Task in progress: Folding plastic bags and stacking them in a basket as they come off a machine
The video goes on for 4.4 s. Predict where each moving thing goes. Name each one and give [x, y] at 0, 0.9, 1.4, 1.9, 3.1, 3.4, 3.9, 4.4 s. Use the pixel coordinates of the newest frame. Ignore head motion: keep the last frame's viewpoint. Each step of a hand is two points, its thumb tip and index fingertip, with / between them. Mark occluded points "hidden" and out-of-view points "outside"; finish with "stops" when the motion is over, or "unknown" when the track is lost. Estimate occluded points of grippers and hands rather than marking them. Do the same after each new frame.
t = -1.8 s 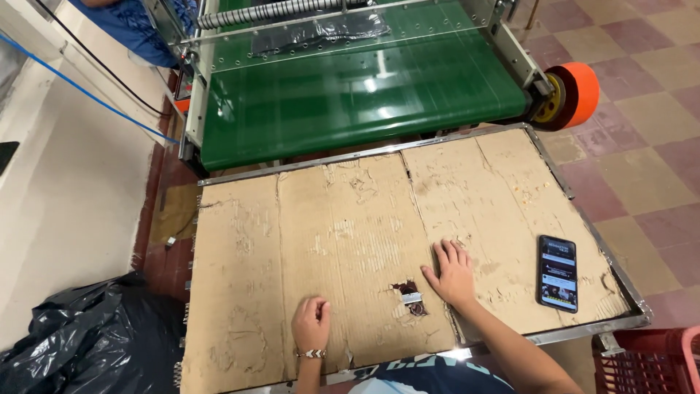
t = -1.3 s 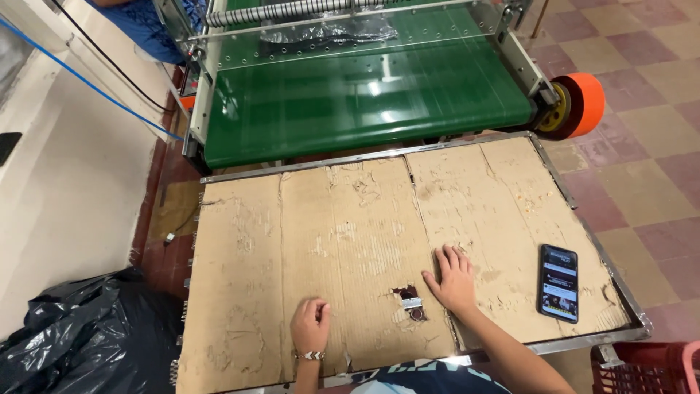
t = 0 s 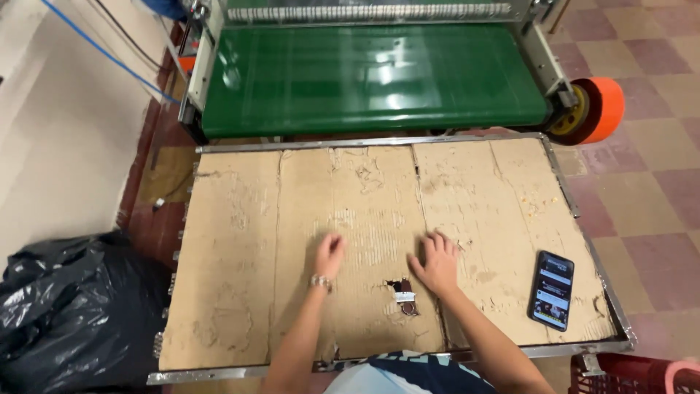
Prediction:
black plastic bag bundle: hidden [349, 60] [342, 134] [319, 265] [346, 184] [352, 205] [357, 182] [355, 160]
left hand: [343, 240]/[342, 239] [317, 141]/[331, 146] [328, 226]/[317, 221] [268, 337]/[255, 347] [250, 301]/[247, 307] [251, 330]/[241, 321] [314, 265]/[290, 242] [330, 196]/[319, 175]
right hand: [408, 255]/[419, 237] [402, 248]/[413, 229] [430, 229]/[461, 201] [486, 350]/[483, 340] [471, 275]/[478, 256] [474, 301]/[483, 281] [409, 264]/[425, 235] [363, 211]/[373, 185]

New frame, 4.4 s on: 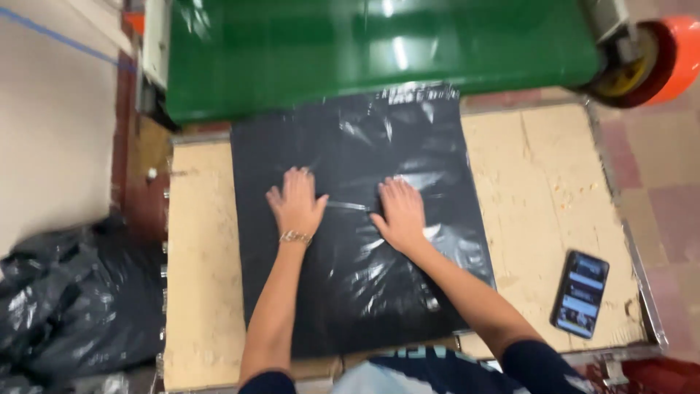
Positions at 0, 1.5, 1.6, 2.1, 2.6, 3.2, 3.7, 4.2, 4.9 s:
black plastic bag bundle: [355, 224] [361, 246] [362, 247] [355, 249] [351, 239] [361, 278] [371, 274] [377, 262] [400, 308]
left hand: [330, 198]/[315, 175] [241, 186]/[242, 188] [259, 188]/[242, 187] [318, 194]/[309, 169] [230, 179]/[235, 179] [260, 310]/[259, 313] [345, 301]/[323, 271] [351, 252]/[331, 218] [374, 333]/[363, 327]
right hand: [368, 216]/[379, 186] [456, 190]/[455, 186] [457, 193]/[454, 190] [398, 188]/[394, 161] [458, 145]/[455, 144] [483, 280]/[483, 279] [389, 291]/[391, 254] [389, 232]/[402, 198] [365, 358]/[360, 336]

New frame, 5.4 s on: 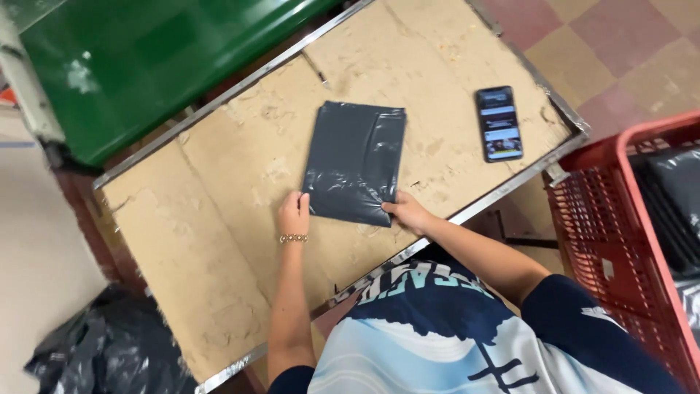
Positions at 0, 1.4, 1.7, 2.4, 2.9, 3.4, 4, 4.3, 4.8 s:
black plastic bag bundle: [354, 163] outside outside outside outside stops
left hand: [305, 194]/[303, 197] [689, 281]/[691, 255] [692, 303]/[696, 284] outside outside [472, 314]/[459, 282] [363, 294]/[332, 267] [311, 273]/[272, 254] [264, 236]/[243, 233]
right hand: [379, 204]/[378, 203] outside outside outside outside [677, 252]/[691, 230] [377, 198]/[377, 162] [372, 192]/[375, 156] [372, 191]/[376, 159]

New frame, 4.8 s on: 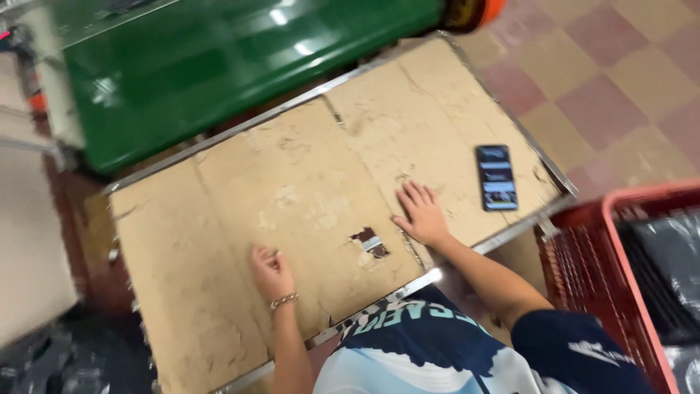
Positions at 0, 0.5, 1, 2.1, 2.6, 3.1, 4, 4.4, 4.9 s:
black plastic bag bundle: hidden hidden outside outside outside outside outside outside [197, 57]
left hand: [280, 252]/[261, 246] [281, 252]/[265, 246] [281, 251]/[275, 248] [279, 253]/[277, 252] [277, 253]/[276, 252] [276, 252]/[276, 252] [261, 166]/[267, 170] [241, 137]/[261, 137] [224, 147]/[237, 148]
right hand: [391, 219]/[398, 189] [393, 220]/[397, 190] [393, 219]/[397, 190] [357, 206]/[361, 181] stops

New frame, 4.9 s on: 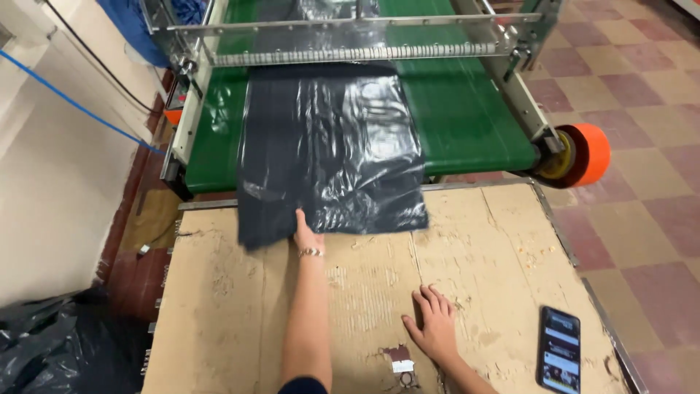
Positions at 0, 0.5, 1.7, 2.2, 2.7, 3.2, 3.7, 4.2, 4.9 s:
black plastic bag bundle: [328, 148] [320, 307] [317, 260] [330, 315] [346, 292] [344, 255] [344, 264] [325, 262] [327, 287]
left hand: [298, 209]/[307, 212] [291, 387]/[278, 366] [237, 351]/[227, 356] outside/[268, 389] [327, 330]/[310, 304] [346, 261]/[338, 234] [336, 250]/[330, 239] [205, 252]/[244, 248] [316, 258]/[306, 235]
right hand: [404, 316]/[413, 293] [454, 300]/[468, 282] [459, 323]/[470, 303] [451, 370]/[455, 340] [390, 316]/[394, 287] [373, 243]/[370, 221] [416, 203]/[431, 197] [444, 246]/[444, 242] [378, 265]/[373, 242]

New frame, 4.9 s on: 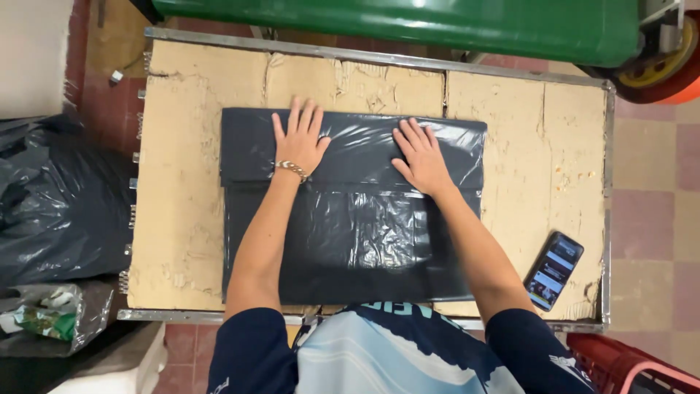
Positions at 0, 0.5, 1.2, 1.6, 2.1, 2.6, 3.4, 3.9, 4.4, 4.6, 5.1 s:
black plastic bag bundle: [353, 206] [355, 200] [356, 215] [359, 218] [363, 215] [362, 210] [393, 231] [410, 217] [410, 214] [431, 241] outside
left hand: [324, 134]/[316, 104] [237, 109]/[233, 103] [245, 259]/[244, 262] [330, 259]/[325, 234] [352, 215]/[341, 183] [283, 217]/[249, 182] [349, 213]/[346, 210] [345, 211]/[341, 214] [390, 184]/[377, 170] [431, 222]/[424, 209] outside
right hand: [395, 158]/[395, 129] [470, 122]/[471, 115] [475, 252]/[475, 252] [386, 268]/[393, 246] [371, 211]/[385, 178] [439, 198]/[470, 175] [397, 284]/[389, 289] [421, 268]/[416, 267] [429, 251]/[450, 236] [450, 257]/[473, 236] outside

